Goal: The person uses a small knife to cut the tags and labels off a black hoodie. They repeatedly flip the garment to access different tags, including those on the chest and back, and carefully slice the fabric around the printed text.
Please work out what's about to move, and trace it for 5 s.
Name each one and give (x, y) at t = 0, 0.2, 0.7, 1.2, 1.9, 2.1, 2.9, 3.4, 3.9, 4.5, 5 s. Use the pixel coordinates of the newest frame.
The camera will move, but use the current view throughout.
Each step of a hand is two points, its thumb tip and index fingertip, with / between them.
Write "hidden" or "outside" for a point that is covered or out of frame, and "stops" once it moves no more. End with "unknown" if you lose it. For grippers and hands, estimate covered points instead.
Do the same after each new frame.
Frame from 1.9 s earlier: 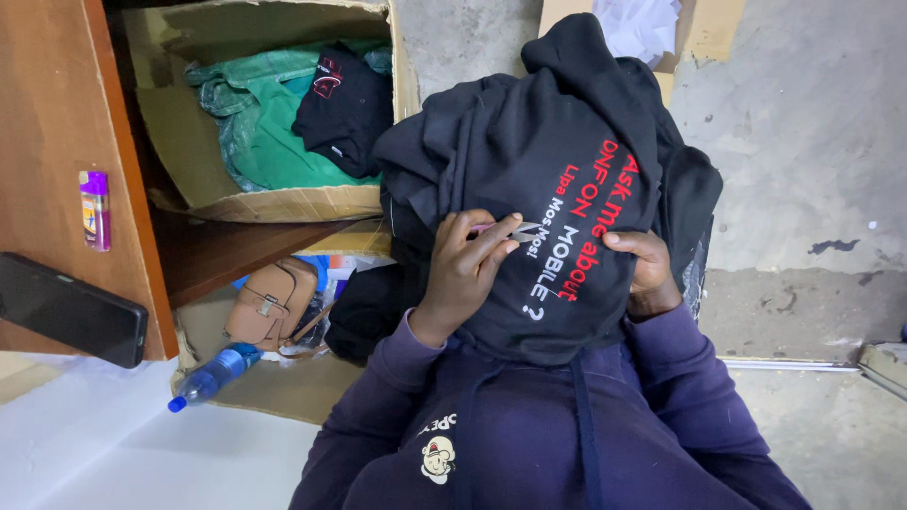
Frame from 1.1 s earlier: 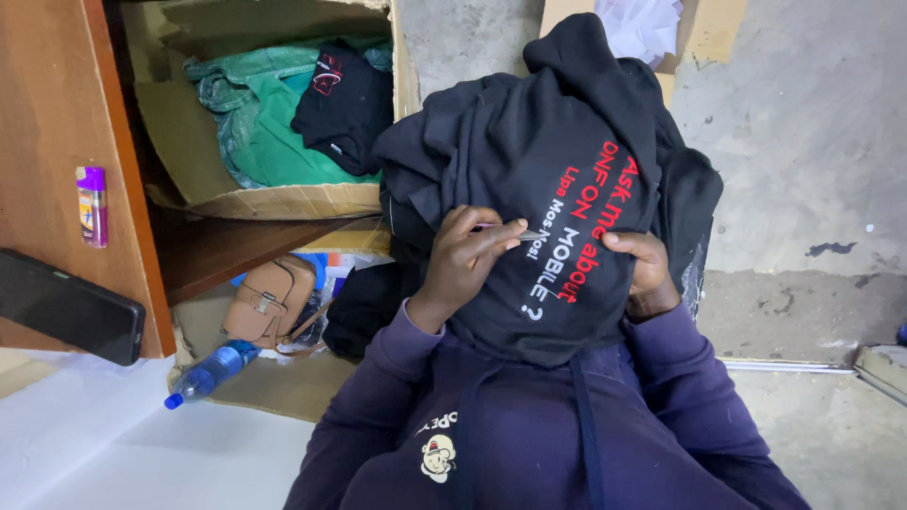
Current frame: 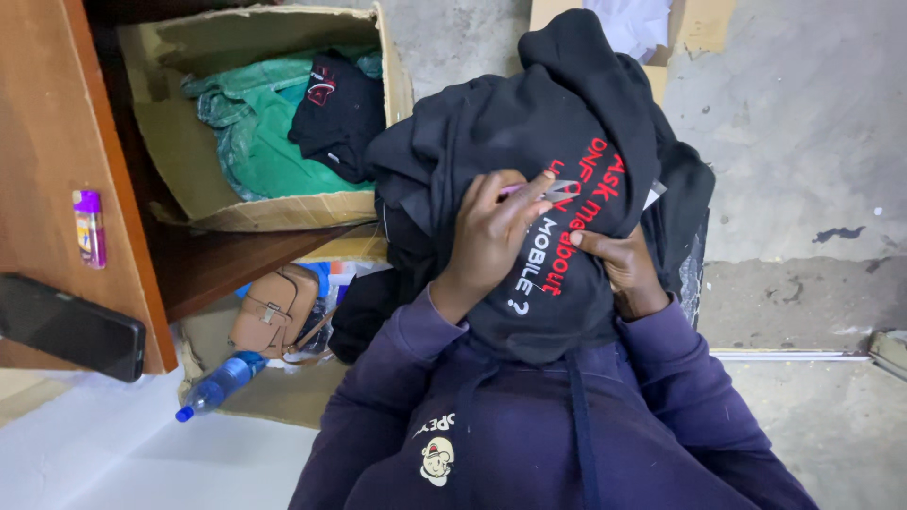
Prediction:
right hand: (570, 244)/(585, 197) (578, 229)/(597, 186) (585, 229)/(598, 180) (585, 235)/(592, 185) (588, 232)/(593, 184) (586, 233)/(592, 186) (589, 230)/(597, 183) (622, 200)/(615, 178) (615, 195)/(611, 182) stops

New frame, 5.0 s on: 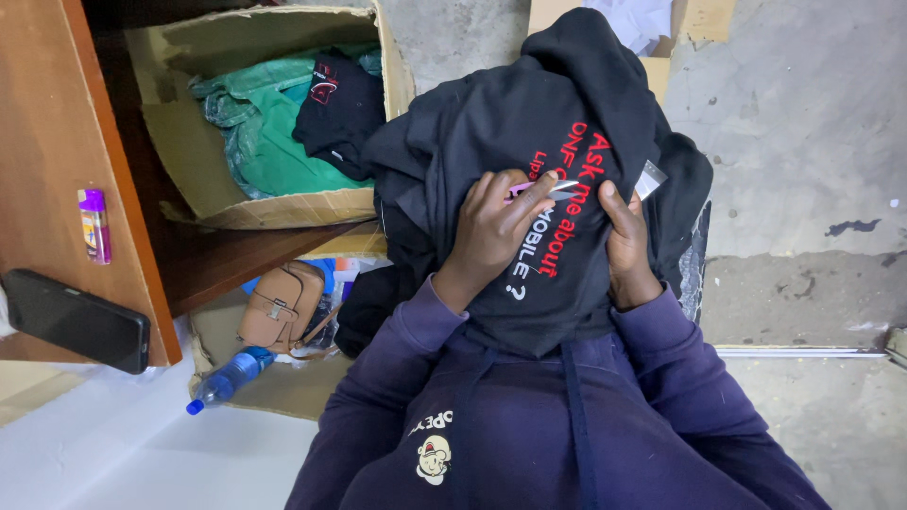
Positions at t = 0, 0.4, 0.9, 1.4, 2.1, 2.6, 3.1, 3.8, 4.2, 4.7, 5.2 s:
pink-handled thread snips: (544, 188) (543, 187) (543, 186) (544, 186) (545, 182) (547, 221) (546, 221) (547, 215) stops
left hand: (553, 208)/(557, 184) (550, 210)/(555, 185) (553, 207)/(556, 184) (551, 204)/(556, 189) (550, 199)/(556, 185) (553, 243)/(553, 216) (552, 242)/(551, 215) (553, 236)/(551, 209) (550, 234)/(551, 206) (551, 237)/(555, 211) (550, 231)/(554, 219)

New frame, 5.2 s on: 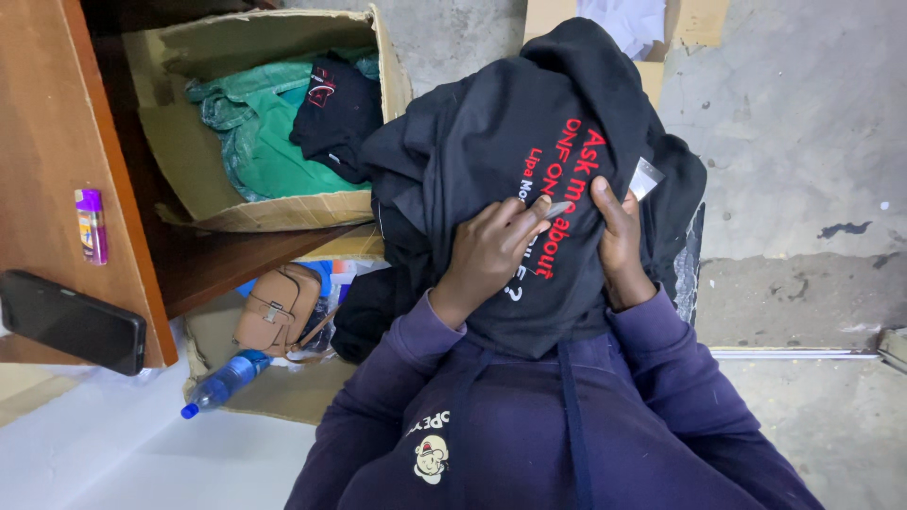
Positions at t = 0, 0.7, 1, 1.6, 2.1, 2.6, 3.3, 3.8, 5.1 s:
pink-handled thread snips: (544, 213) (542, 210) (551, 309) (534, 337) (502, 242) (361, 249) (374, 310) (277, 334) (313, 256)
black garment with red and white slogan: (540, 197) (541, 198) (538, 202) (556, 163) (555, 176) (537, 195) (531, 199) (528, 202) (577, 260)
black garment with red M logo: (368, 312) (368, 312) (368, 312) (368, 312) (368, 312) (368, 312) (370, 323) (338, 297) (498, 189)
left hand: (547, 231)/(551, 219) (541, 230)/(542, 215) (553, 308)/(563, 297) (533, 369)/(569, 372) (498, 248)/(518, 220) (385, 279)/(407, 278) (395, 315)/(387, 316) (318, 358)/(314, 325) (366, 244)/(348, 249)
right hand: (601, 181)/(593, 182) (595, 201)/(598, 187) (579, 244)/(580, 195) (664, 95)/(698, 49) (698, 140)/(762, 97) (529, 254)/(509, 202) (479, 343)/(452, 300) (472, 327)/(449, 293) (628, 162)/(619, 145)

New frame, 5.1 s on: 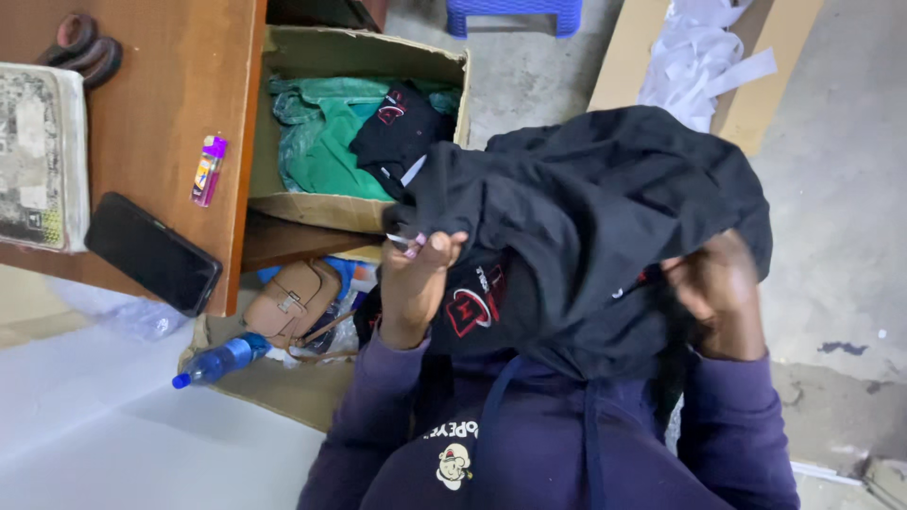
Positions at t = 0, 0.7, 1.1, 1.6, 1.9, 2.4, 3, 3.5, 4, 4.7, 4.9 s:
pink-handled thread snips: (407, 244) hidden hidden hidden (560, 279) (571, 305) (571, 302) (566, 294) (559, 269) (571, 270) (569, 272)
black garment with red M logo: (567, 227) (603, 197) (612, 193) (611, 212) stops
left hand: (456, 244)/(439, 244) (498, 237)/(509, 231) (533, 243)/(563, 240) (522, 249)/(513, 198) (576, 303)/(567, 242) (571, 326)/(575, 298) (571, 319)/(578, 304) (569, 312)/(573, 293) (560, 286)/(562, 262) (569, 288)/(577, 271) (566, 287)/(572, 275)
right hand: (688, 229)/(683, 212) (761, 216)/(773, 195) (630, 238)/(650, 181) (641, 281)/(655, 278) (622, 278)/(617, 272) (630, 280)/(624, 292) (627, 275)/(619, 291) (619, 278)/(617, 293) (611, 284)/(611, 287) (615, 290)/(605, 279) (616, 291)/(606, 279)

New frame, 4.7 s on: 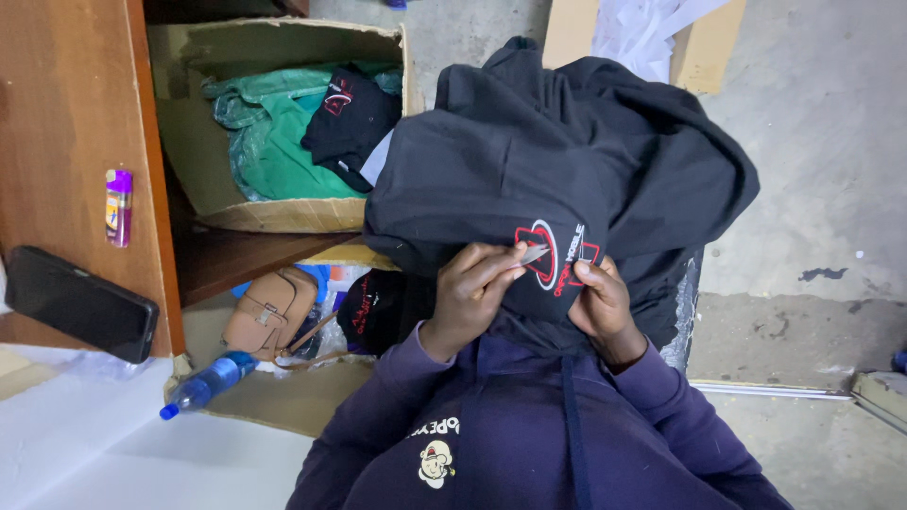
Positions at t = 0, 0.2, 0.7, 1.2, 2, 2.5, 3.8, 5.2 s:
pink-handled thread snips: (523, 256) (522, 258) (517, 246) (536, 251) (527, 256) (544, 244) (546, 260) (535, 244)
left hand: (524, 275)/(529, 257) (521, 275)/(525, 261) (519, 264)/(522, 247) (530, 271)/(545, 249) (526, 270)/(535, 253) (540, 262)/(551, 241) (540, 277)/(555, 260) (537, 266)/(543, 243)
right hand: (574, 268)/(563, 258) (575, 268)/(563, 258) (571, 272)/(558, 257) (594, 265)/(568, 261) (586, 252)/(573, 247) (583, 257)/(577, 254) (590, 254)/(577, 251) (577, 262)/(571, 259)

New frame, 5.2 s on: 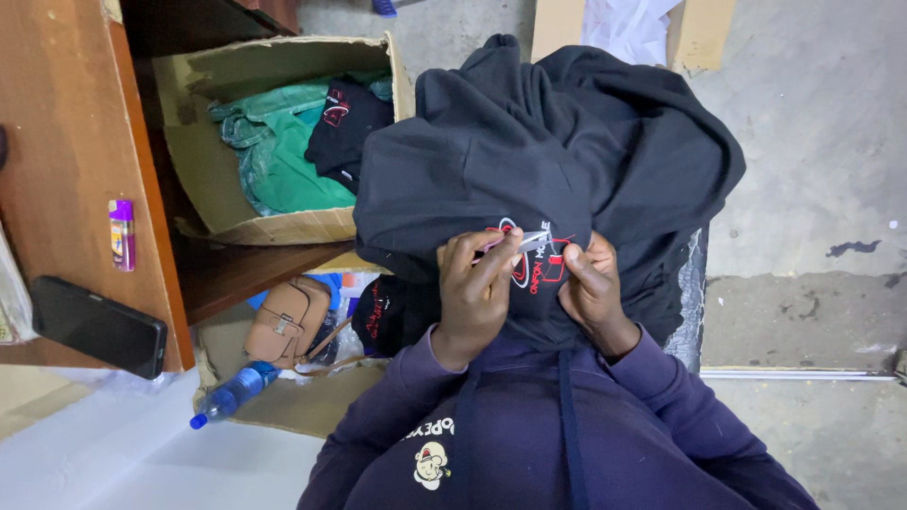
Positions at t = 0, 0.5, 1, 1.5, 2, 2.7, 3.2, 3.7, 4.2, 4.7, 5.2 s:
pink-handled thread snips: (516, 241) (506, 236) (515, 233) (517, 230) (524, 265) (528, 276) (526, 262) (530, 258) (527, 260) (510, 257) (511, 245)
left hand: (520, 263)/(522, 239) (514, 253)/(507, 223) (514, 249)/(514, 231) (518, 246)/(524, 225) (519, 283)/(527, 259) (523, 292)/(533, 277) (521, 282)/(528, 265) (524, 275)/(532, 259) (522, 275)/(528, 261) (511, 277)/(514, 255) (502, 263)/(509, 240)
right hand: (568, 255)/(562, 252) (565, 257)/(560, 257) (566, 256)/(561, 249) (564, 257)/(561, 254) (585, 241)/(568, 251) (580, 237)/(572, 255) (574, 243)/(576, 258) (571, 247)/(579, 261) (569, 248)/(577, 262) (568, 244)/(574, 260) (583, 242)/(576, 249)

